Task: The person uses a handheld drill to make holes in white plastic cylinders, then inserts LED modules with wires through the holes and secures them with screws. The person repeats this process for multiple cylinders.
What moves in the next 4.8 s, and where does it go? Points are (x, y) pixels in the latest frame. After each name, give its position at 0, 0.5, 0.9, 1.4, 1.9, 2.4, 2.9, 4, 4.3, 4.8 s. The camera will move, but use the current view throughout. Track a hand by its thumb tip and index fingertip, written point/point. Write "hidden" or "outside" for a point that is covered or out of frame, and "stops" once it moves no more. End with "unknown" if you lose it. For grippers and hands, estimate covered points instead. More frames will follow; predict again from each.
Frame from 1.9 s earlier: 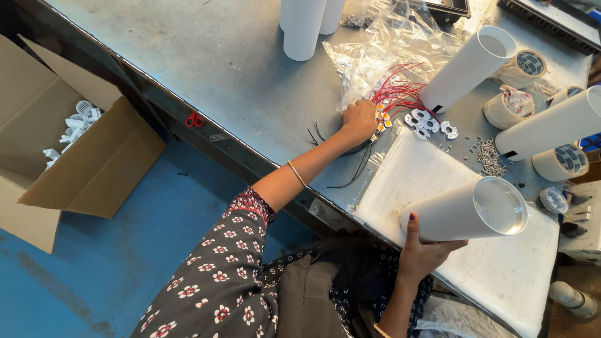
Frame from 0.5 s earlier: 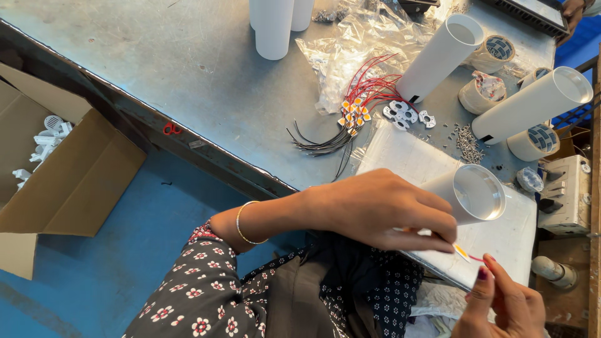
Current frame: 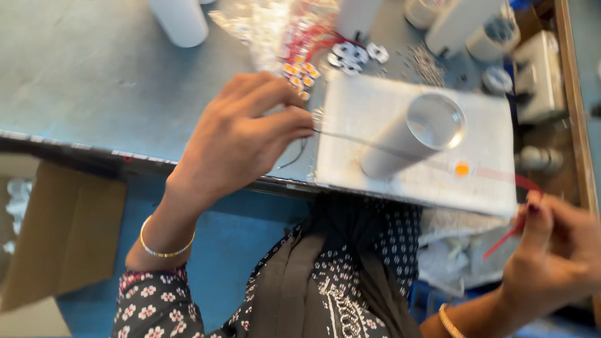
white plastic cylinder: (413, 137) (413, 137) (436, 155) (394, 160) (404, 164) (406, 165) (409, 163) (438, 168) (450, 154) (441, 143)
LED module with red and black wires: (461, 169) (490, 115) (495, 117) (460, 145) (481, 179) (494, 191) (509, 201) (547, 203) (492, 142) (385, 181)
scrap of beige tape: hidden hidden hidden hidden hidden hidden hidden (518, 193) (515, 172) (599, 238)
left hand: (310, 134)/(305, 123) (416, 89)/(412, 87) (408, 125)/(405, 126) (453, 144)/(448, 137) (481, 166)/(477, 152) (488, 171)/(483, 156) (488, 166)/(485, 151) (480, 155)/(474, 144) (462, 128)/(458, 120) (416, 104)/(416, 106)
right hand: (537, 212)/(536, 209) (576, 102)/(587, 103) (571, 129)/(590, 133) (449, 169)/(459, 151) (471, 171)/(467, 166) (474, 182)/(469, 165) (472, 200)/(473, 190) (556, 228)/(559, 228) (519, 197)/(541, 187) (600, 264)/outside

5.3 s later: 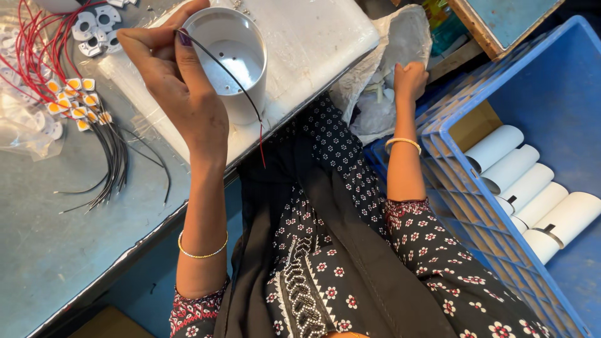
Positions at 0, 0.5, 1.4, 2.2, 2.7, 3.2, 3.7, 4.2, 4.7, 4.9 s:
white plastic cylinder: (228, 64) (238, 61) (271, 104) (276, 110) (250, 110) (235, 79) (230, 66) (223, 58) (234, 58) (235, 62)
LED module with red and black wires: (260, 122) (261, 125) (363, 180) (293, 172) (260, 158) (276, 124) (272, 94) (271, 69) (202, 97) (206, 107)
left hand: (182, 35)/(176, 41) (196, 46)/(193, 50) (238, 91)/(231, 92) (260, 92)/(249, 89) (249, 100)/(239, 87) (192, 170)/(180, 152) (269, 158)/(267, 154) (307, 166)/(301, 155) (144, 234)/(135, 221) (97, 238)/(92, 219)
right hand: (395, 63)/(403, 67) (332, 123)/(321, 107) (400, 82)/(400, 67) (286, 91)/(286, 81) (253, 72)/(242, 71) (245, 43)/(234, 42) (233, 18)/(221, 13) (216, 2)/(210, 1) (231, 13)/(226, 6) (241, 25)/(237, 18)

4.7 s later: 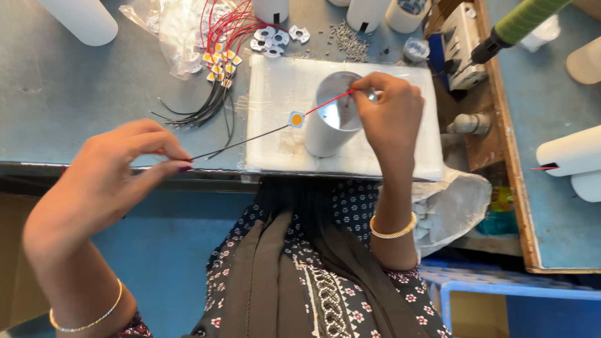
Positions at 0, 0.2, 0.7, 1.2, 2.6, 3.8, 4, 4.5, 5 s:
white plastic cylinder: (334, 115) (333, 117) (326, 122) (330, 127) (334, 115) (332, 133) (332, 133) (335, 133) (347, 126)
LED module with red and black wires: (296, 119) (292, 127) (324, 135) (301, 181) (310, 105) (315, 177) (314, 177) (324, 184) (345, 180)
left hand: (183, 168)/(186, 155) (158, 145)/(166, 132) (230, 121)/(227, 116) (324, 145)/(320, 136) (225, 117)/(225, 114) (315, 126)/(309, 123) (314, 124)/(312, 119) (316, 143)/(318, 140) (331, 136)/(333, 130)
right hand: (356, 90)/(356, 84) (356, 100)/(357, 95) (348, 109)/(347, 103) (344, 118)/(343, 112) (360, 93)/(359, 89) (350, 117)/(350, 115) (350, 119)/(350, 116) (351, 119)/(353, 115) (357, 118)/(356, 112)

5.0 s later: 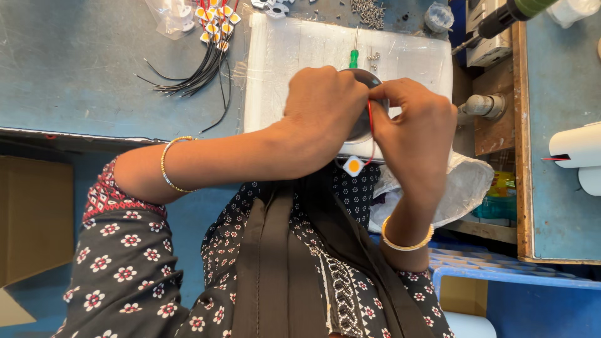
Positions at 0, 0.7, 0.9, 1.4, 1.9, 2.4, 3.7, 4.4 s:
white plastic cylinder: (361, 108) (339, 100) (338, 99) (338, 118) (345, 111) (337, 107) (351, 98) (359, 100)
LED module with red and black wires: (353, 166) (358, 137) (366, 125) (373, 107) (360, 107) (355, 119) (309, 111) (331, 79)
left hand: (339, 116)/(342, 109) (315, 111)/(337, 106) (320, 109)/(328, 105) (354, 93)/(354, 86) (349, 90)/(349, 80) (340, 128)/(343, 93) (312, 119)/(337, 74) (330, 83)/(343, 74)
right hand: (373, 99)/(372, 92) (367, 88)/(370, 78) (368, 85)/(370, 77) (368, 86)/(370, 75) (368, 87)/(369, 79) (367, 89)/(367, 80) (346, 89)/(349, 88) (345, 87)/(350, 79)

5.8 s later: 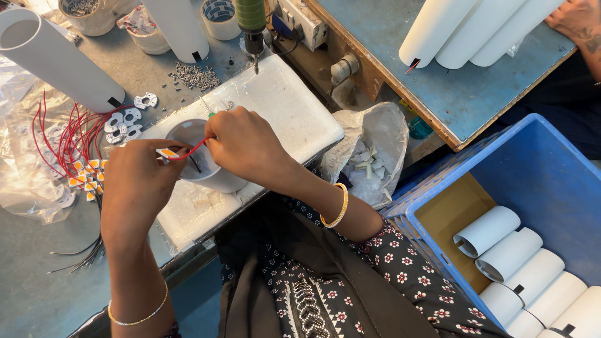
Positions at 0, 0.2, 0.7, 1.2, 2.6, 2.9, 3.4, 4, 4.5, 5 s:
white plastic cylinder: (205, 160) (206, 166) (197, 171) stops
LED module with red and black wires: (168, 153) (177, 151) (204, 125) (180, 139) (182, 150) (186, 150) (190, 144) (191, 141) (189, 139) (189, 135)
left hand: (184, 159)/(185, 145) (183, 161)/(187, 144) (174, 146)/(171, 132) (166, 171)/(158, 161) (177, 159)/(180, 154) (179, 162)/(185, 153) (181, 155)/(185, 147) (181, 153)/(186, 149) stops
right hand: (212, 141)/(211, 139) (216, 149)/(218, 144) (213, 143)/(228, 144) (187, 139)/(183, 130) (223, 102)/(218, 101) (275, 64)/(273, 52) (264, 38)/(263, 33) (254, 33)/(248, 35) (250, 20)/(247, 24) (249, 29)/(244, 32)

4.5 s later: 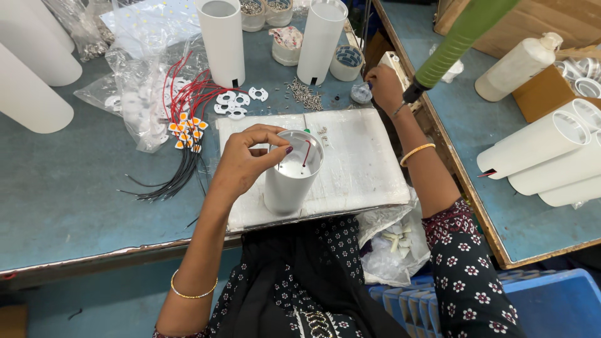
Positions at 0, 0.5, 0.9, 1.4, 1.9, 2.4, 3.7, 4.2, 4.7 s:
LED module with red and black wires: (295, 144) (296, 141) (297, 142) (296, 143) (300, 136) (300, 132) (303, 129) (304, 130) (298, 138)
small paste applicator stick: hidden hidden (375, 93) (382, 109) (363, 145) (310, 134) (317, 139) (343, 102) (373, 97)
left hand: (286, 150)/(287, 148) (287, 150)/(289, 147) (288, 148)/(289, 145) (284, 150)/(290, 143) (288, 144)/(291, 145) (286, 137)/(295, 142) (288, 132)/(301, 125) (285, 136)/(294, 142) (283, 149)/(287, 145)
right hand: (366, 76)/(363, 77) (363, 82)/(358, 82) (370, 83)/(369, 84) (388, 105)/(386, 105) (382, 149)/(377, 142) (326, 143)/(326, 139) (339, 152)/(330, 146) (359, 112)/(357, 108) (376, 97)/(375, 94)

